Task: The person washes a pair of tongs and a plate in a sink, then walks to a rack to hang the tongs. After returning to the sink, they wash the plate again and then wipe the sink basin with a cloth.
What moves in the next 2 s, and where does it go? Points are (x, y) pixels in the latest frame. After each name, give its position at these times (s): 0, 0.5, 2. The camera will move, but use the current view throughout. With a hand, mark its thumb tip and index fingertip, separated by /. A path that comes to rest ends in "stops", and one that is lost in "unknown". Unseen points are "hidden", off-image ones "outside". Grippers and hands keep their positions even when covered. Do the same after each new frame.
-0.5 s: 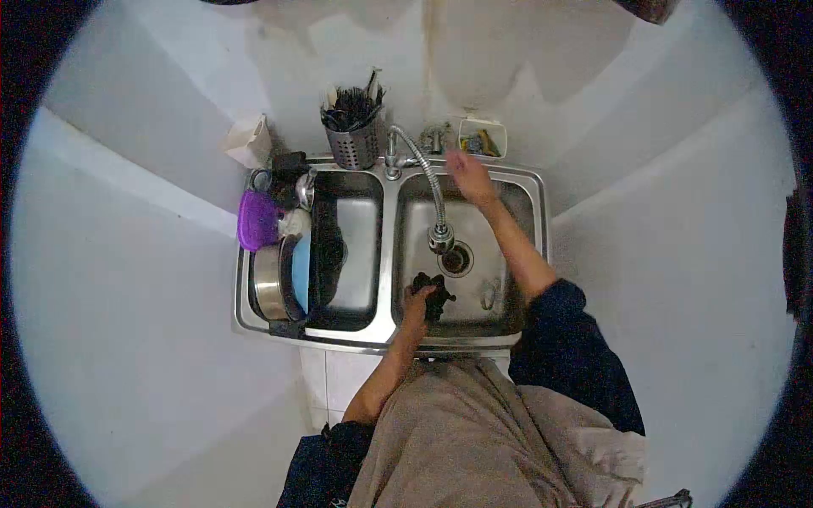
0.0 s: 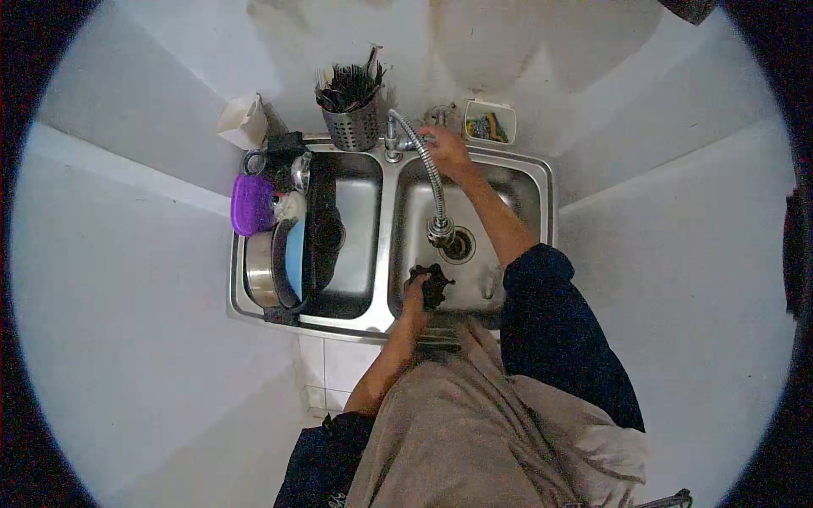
dark cloth: (432, 286) (430, 291) (455, 292)
left hand: (427, 274)/(434, 271) (426, 280)/(432, 276) (448, 264)/(454, 267)
right hand: (425, 145)/(422, 132) (436, 171)/(440, 151) (456, 309)/(462, 304)

